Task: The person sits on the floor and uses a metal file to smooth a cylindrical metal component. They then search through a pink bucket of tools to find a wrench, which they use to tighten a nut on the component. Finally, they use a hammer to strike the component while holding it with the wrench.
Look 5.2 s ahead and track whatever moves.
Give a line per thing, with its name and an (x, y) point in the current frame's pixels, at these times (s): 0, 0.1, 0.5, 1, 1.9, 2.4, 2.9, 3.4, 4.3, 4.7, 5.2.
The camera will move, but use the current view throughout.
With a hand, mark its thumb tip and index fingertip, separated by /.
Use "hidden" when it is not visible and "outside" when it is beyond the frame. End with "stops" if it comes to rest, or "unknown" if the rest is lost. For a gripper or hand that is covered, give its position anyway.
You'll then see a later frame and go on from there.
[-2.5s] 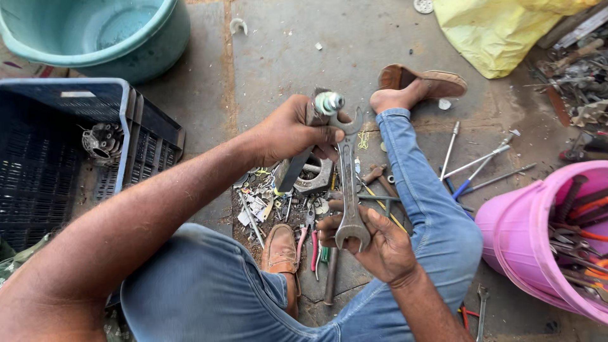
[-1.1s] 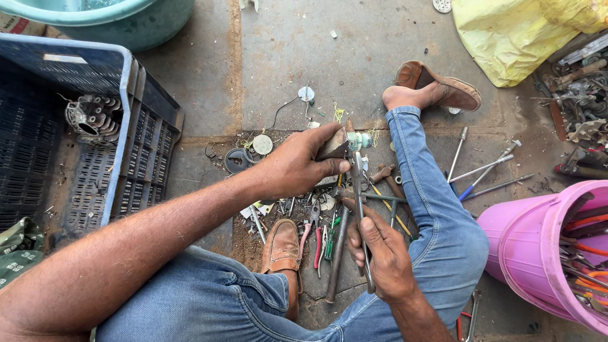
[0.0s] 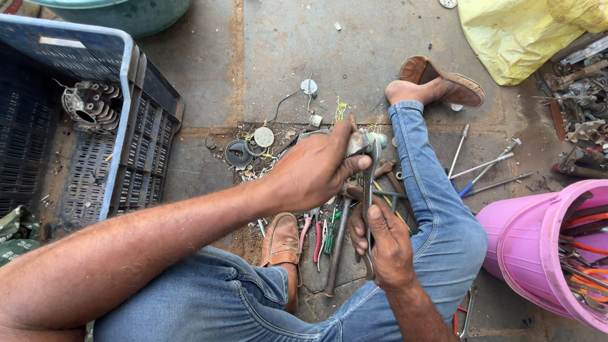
flat metal bar with yellow tip and cylindrical fitting: (355, 144) (358, 144) (354, 142) (347, 135) (330, 171) (294, 172) (295, 164) (291, 165) (305, 178) (308, 195) (304, 177)
large double open-ended wrench: (368, 207) (367, 205) (361, 187) (364, 183) (372, 180) (394, 185) (378, 205) (384, 199) (443, 221) (405, 205) (464, 249)
left hand: (368, 162)/(347, 135) (370, 162)/(345, 142) (370, 150)/(362, 125) (360, 141)/(354, 114) (347, 139)/(341, 170) (301, 117)/(310, 171) (304, 112)/(311, 161) (306, 113)/(312, 160) (340, 146)/(328, 160) (348, 148)/(342, 167) (336, 138)/(325, 149)
right hand: (376, 206)/(349, 193) (374, 206)/(348, 192) (363, 200)/(342, 185) (366, 201)/(346, 187) (372, 191)/(369, 170) (390, 194)/(390, 180) (374, 205)/(369, 200) (386, 201)/(378, 194) (438, 218)/(477, 231) (398, 204)/(432, 218) (478, 273)/(485, 235)

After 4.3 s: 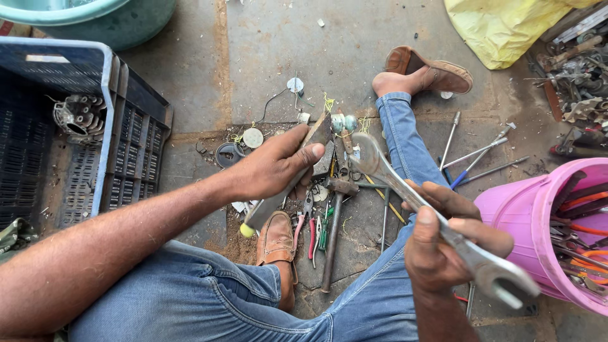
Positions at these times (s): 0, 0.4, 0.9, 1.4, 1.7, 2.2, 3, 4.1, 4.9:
flat metal bar with yellow tip and cylindrical fitting: (290, 178) (293, 194) (290, 177) (300, 146) (302, 160) (305, 162) (322, 147) (346, 159) (302, 212)
large double open-ended wrench: (427, 211) (388, 197) (448, 238) (339, 211) (351, 192) (351, 189) (350, 179) (374, 175) (386, 156)
left hand: (322, 143)/(313, 158) (328, 145)/(326, 163) (317, 135)/(309, 147) (318, 143)/(301, 138) (325, 157)/(324, 117) (330, 161)/(330, 123) (338, 153)/(320, 150) (353, 165)/(340, 178) (339, 194)/(347, 196)
right hand: (423, 209)/(462, 219) (382, 197)/(415, 209) (462, 261)/(468, 222) (335, 222)/(330, 202) (344, 202)/(348, 166) (344, 200)/(348, 170) (339, 188)/(354, 155) (340, 172)/(355, 159) (374, 172)/(370, 164)

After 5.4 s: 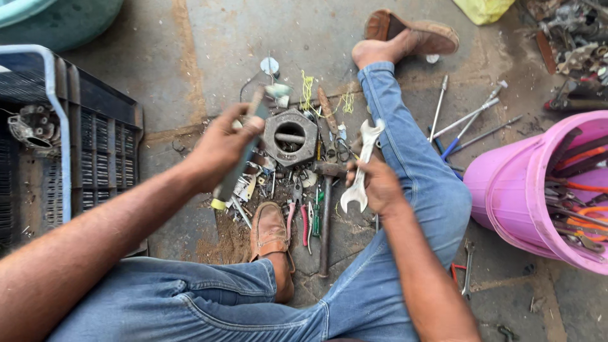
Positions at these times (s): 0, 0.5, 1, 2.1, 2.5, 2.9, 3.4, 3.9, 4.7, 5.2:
flat metal bar with yellow tip and cylindrical fitting: (242, 152) (258, 164) (270, 162) (277, 178) (276, 178) (271, 176) (271, 174) (276, 171) (281, 167) (278, 178)
large double open-ended wrench: (363, 165) outside (596, 186) hidden hidden hidden hidden hidden hidden hidden
hammer with dark metal handle: (327, 217) (327, 217) (327, 217) (327, 217) (327, 217) (329, 216) (333, 216) (351, 209) (329, 170) (327, 183)
left hand: (260, 126)/(261, 119) (263, 171)/(264, 159) (270, 176)/(269, 172) (276, 190)/(277, 193) (276, 190)/(278, 193) (267, 190)/(262, 190) (270, 188)/(274, 199) (271, 187)/(273, 199) (276, 183)/(279, 189) (273, 175)/(273, 187)
right hand: (360, 158)/(354, 151) outside (554, 185)/(566, 171) (322, 65)/(334, 64) (325, 67)/(335, 67) (301, 184)/(301, 175) (316, 205)/(330, 206) (326, 197)/(333, 199) (305, 162)/(316, 172) (309, 178)/(319, 181)

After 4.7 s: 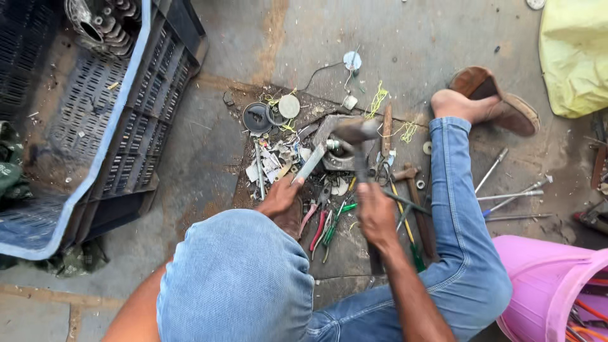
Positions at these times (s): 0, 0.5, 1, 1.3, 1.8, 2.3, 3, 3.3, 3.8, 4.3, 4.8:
flat metal bar with yellow tip and cylindrical fitting: (312, 163) (307, 174) (314, 164) (310, 159) (310, 176) (310, 164) (307, 164) (307, 170) (308, 158) (307, 183) (306, 162)
hammer with dark metal handle: (366, 195) (349, 201) (376, 187) (358, 181) (359, 201) (361, 187) (352, 186) (386, 189) (356, 174) (353, 203) (352, 187)
left hand: (301, 176)/(297, 182) (306, 170)/(296, 179) (308, 177)/(294, 177) (306, 177)/(291, 175) (305, 176)/(286, 177) (307, 181)/(287, 187) (306, 175)/(291, 173) (304, 181)/(288, 176) (304, 174)/(288, 166) stops
right hand: (363, 182)/(361, 194) (345, 193)/(348, 198) (368, 189)/(365, 193) (353, 179)/(356, 189) (353, 187)/(358, 194) (354, 188)/(360, 188) (345, 182)/(353, 189) (383, 196)/(376, 194) (351, 166)/(357, 181) (346, 184)/(354, 184) (348, 189)/(359, 195)

